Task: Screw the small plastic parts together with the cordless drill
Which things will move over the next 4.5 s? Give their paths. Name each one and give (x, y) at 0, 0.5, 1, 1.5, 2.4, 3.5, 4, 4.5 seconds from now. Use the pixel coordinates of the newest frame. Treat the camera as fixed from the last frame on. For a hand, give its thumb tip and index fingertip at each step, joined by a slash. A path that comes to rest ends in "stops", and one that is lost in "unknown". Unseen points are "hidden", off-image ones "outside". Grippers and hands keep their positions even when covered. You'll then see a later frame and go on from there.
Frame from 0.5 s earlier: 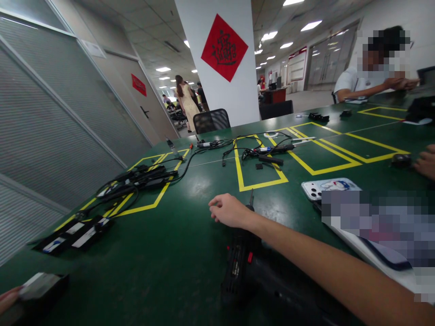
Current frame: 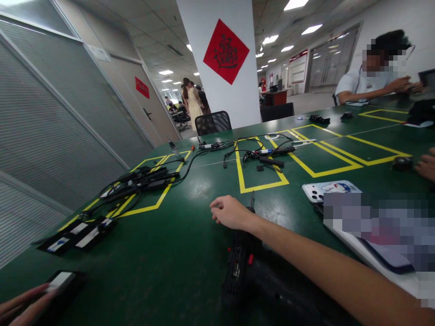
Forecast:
black cordless drill: (243, 267) (243, 267) (243, 267) (243, 267) (248, 252) (288, 224) (287, 237) (285, 237)
black plastic part with white label: hidden (136, 242) (225, 200) (228, 198) stops
right hand: (209, 212)/(209, 209) (210, 212)/(210, 208) (225, 199)/(225, 192) (230, 196)/(231, 192) (271, 276)/(255, 219) (273, 241)/(268, 244) (274, 253)/(268, 250) unknown

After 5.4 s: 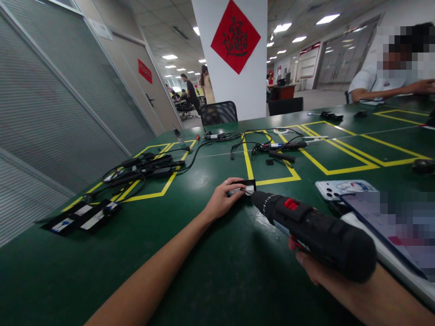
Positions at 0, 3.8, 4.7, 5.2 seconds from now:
black cordless drill: (310, 233) (296, 232) stops
right hand: (303, 246)/(290, 207) (294, 255)/(279, 215) (290, 248)/(276, 201) (293, 252)/(277, 214)

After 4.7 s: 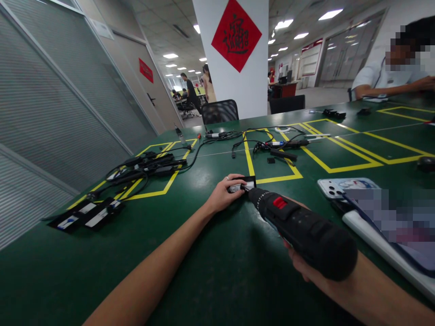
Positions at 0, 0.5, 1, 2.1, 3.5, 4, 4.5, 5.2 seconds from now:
right hand: (292, 245)/(278, 199) (295, 249)/(279, 211) (294, 246)/(278, 203) (290, 246)/(278, 201) (294, 248)/(277, 203) (287, 244)/(275, 202) (292, 242)/(275, 197) (291, 240)/(280, 199)

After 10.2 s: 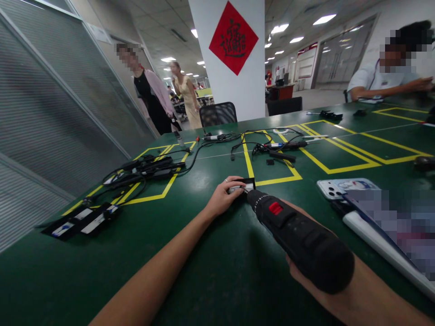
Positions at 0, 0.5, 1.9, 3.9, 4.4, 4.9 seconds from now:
right hand: (288, 239)/(276, 203) (289, 243)/(276, 201) (286, 248)/(275, 199) (295, 253)/(278, 203) (298, 254)/(278, 229) unknown

